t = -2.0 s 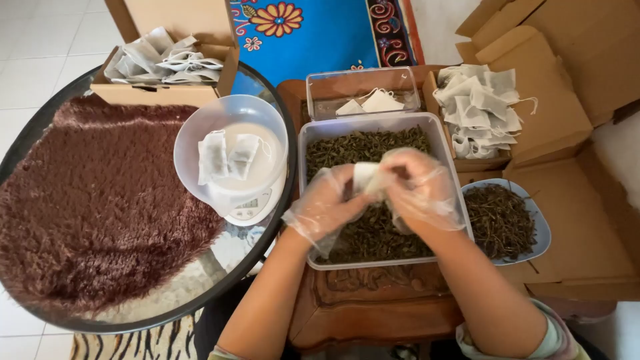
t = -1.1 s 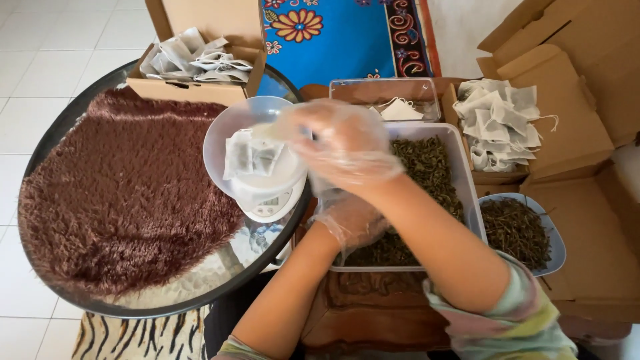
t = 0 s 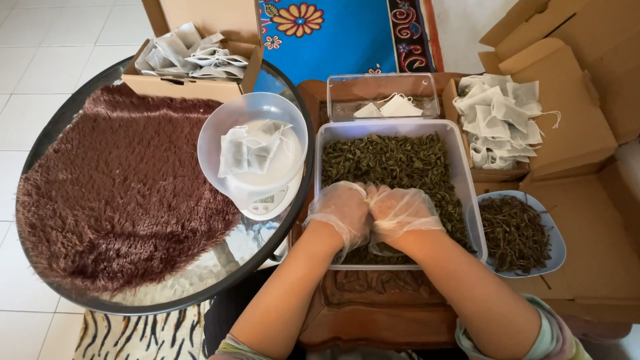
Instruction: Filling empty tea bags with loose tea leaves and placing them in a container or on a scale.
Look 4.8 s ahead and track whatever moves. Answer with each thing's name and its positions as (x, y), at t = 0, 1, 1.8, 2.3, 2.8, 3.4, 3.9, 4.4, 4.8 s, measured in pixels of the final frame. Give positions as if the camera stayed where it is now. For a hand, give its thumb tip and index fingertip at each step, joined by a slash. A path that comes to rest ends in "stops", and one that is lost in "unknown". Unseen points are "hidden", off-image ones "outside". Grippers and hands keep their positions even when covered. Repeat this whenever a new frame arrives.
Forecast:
filled white tea bag: (264, 136) (264, 136) (264, 136) (292, 111) hidden hidden hidden hidden hidden
pair of filled white tea bags: (246, 156) (246, 156) (246, 156) (246, 156) (246, 156) (246, 156) (236, 153) (330, 131) (365, 175)
left hand: (371, 223)/(358, 210) (368, 205)/(363, 194) (363, 172)/(362, 171) (374, 179)/(362, 182) (372, 182)/(363, 188) (371, 183)/(357, 188) (338, 164)/(337, 172) (345, 159)/(354, 165) (383, 181)/(382, 174)
right hand: (371, 205)/(380, 202) (419, 173)/(411, 178) (294, 168)/(290, 146) (304, 111)/(317, 121) (501, 91)/(506, 126) (341, 116)/(340, 115) (241, 177)/(232, 152) (348, 152)/(331, 134) (372, 178)/(360, 152)

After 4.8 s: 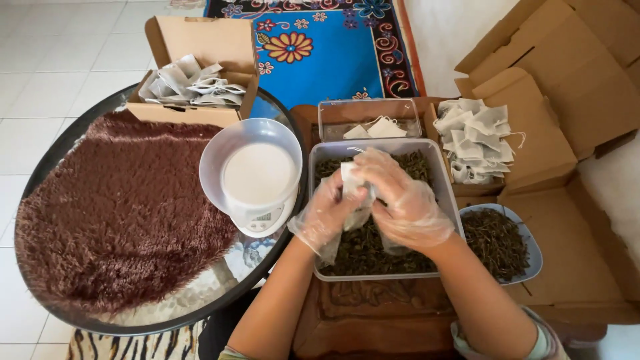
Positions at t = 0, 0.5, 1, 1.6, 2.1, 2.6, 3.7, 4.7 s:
pair of filled white tea bags: (355, 187) (360, 179) (372, 195) (400, 180) (490, 152) hidden hidden hidden
left hand: (372, 192)/(371, 186) (362, 185)/(353, 172) (373, 198)/(368, 192) (364, 187)/(361, 183) (353, 183)/(356, 186) (351, 179)/(349, 184) (350, 183)/(348, 187) (360, 190)/(358, 196)
right hand: (362, 190)/(350, 166) (379, 181)/(375, 170) (377, 187)/(377, 166) (413, 169)/(412, 169) (498, 148)/(498, 155) (439, 137)/(451, 116) (439, 129)/(455, 119) (435, 109)/(448, 97)

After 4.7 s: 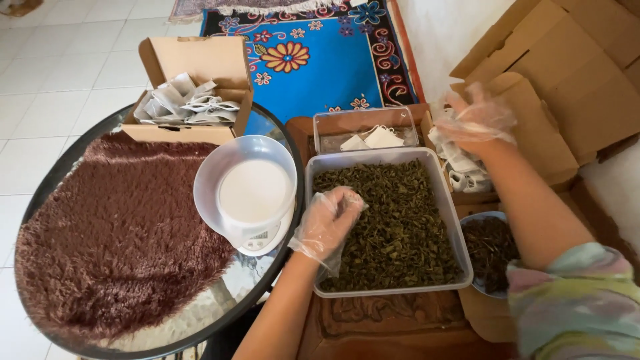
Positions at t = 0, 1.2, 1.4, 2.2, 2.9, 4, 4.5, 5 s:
white drawstring tea bag: hidden (362, 131) (351, 140) (369, 218) (369, 196) (367, 195) (372, 202) (374, 204)
left hand: (359, 201)/(358, 208) (355, 200)/(353, 201) (352, 201)/(339, 177) (348, 208)/(352, 217) (367, 222)/(366, 220) (362, 217)/(364, 216) (366, 223)/(369, 222) (365, 218)/(364, 229)
right hand: (433, 116)/(445, 103) (357, 124)/(352, 118) (350, 143)/(357, 133) (375, 212)/(371, 211) (378, 213)/(370, 213) (396, 196)/(389, 192) (372, 197)/(368, 201) (372, 209)/(382, 217)

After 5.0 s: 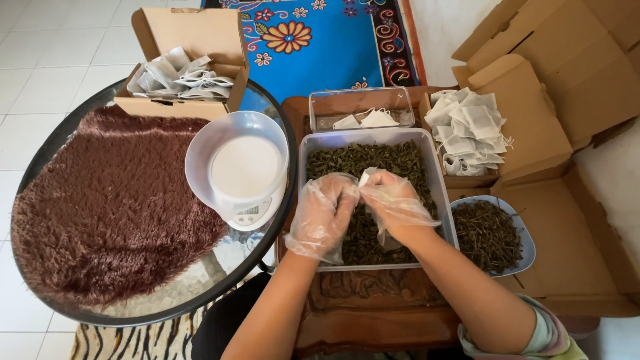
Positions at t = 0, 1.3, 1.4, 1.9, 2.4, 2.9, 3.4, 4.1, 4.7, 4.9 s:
white drawstring tea bag: (365, 180) (356, 188) (352, 189) (354, 209) (352, 217) (354, 216) (356, 215) (347, 198) (322, 181) (321, 180)
left hand: (354, 192)/(353, 203) (352, 194)/(350, 197) (349, 191)/(350, 197) (354, 189)/(356, 199) (359, 201)/(351, 214) (370, 220)/(366, 202) (355, 219)/(357, 209) (356, 199)/(349, 201) (345, 180)/(333, 184) (344, 180)/(332, 184)
right hand: (363, 186)/(373, 194) (363, 191)/(363, 197) (362, 194)/(356, 198) (361, 196)/(364, 190) (345, 224)/(340, 203) (344, 219)/(346, 180) (350, 209)/(344, 177) (360, 196)/(354, 202) (360, 242)/(348, 214) (357, 216)/(354, 188)

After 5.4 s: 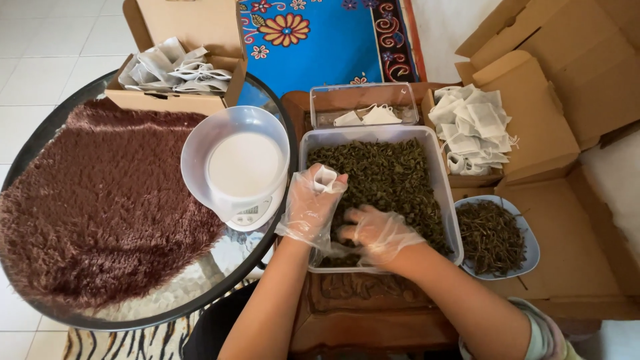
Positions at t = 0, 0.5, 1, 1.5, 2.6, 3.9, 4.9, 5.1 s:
white drawstring tea bag: (324, 180) (326, 181) (325, 180) (325, 181) (331, 185) (353, 202) stops
left hand: (347, 176)/(337, 182) (350, 178)/(337, 182) (351, 178)/(338, 182) (350, 179)/(337, 183) (356, 189)/(348, 184) (365, 214)/(355, 197) (362, 210)/(361, 193) (360, 212)/(361, 203)
right hand: (355, 249)/(345, 238) (392, 189)/(384, 171) (362, 239)/(357, 212) (385, 258)/(396, 237) (369, 226)/(366, 210) (375, 192)/(369, 180) (368, 195)/(367, 183) (355, 210)/(350, 212)

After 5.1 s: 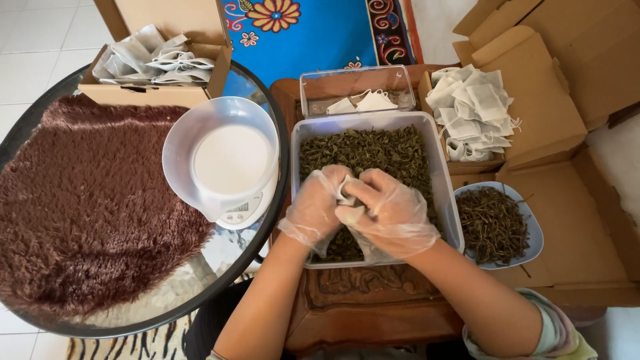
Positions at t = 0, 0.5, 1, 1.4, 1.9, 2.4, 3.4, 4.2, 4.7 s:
white drawstring tea bag: (347, 192) (366, 181) (359, 178) (345, 163) (341, 160) (345, 161) (363, 179) stops
pinch of dried tea leaves: hidden hidden hidden hidden hidden (371, 197) (389, 161) (410, 169) (412, 166)
left hand: (356, 205)/(358, 195) (359, 179)/(355, 167) (352, 173)/(349, 173) (334, 164)/(330, 164) (327, 160)/(324, 157) (330, 161)/(327, 159) (348, 173)/(348, 170) (353, 174)/(352, 171) (354, 174)/(353, 172)
right hand: (352, 203)/(345, 206) (384, 175)/(373, 165) (373, 177)/(369, 168) (346, 210)/(337, 196) (356, 235)/(343, 218) (355, 202)/(344, 197) (391, 163)/(394, 166) (401, 160)/(412, 141) (391, 167)/(400, 153)

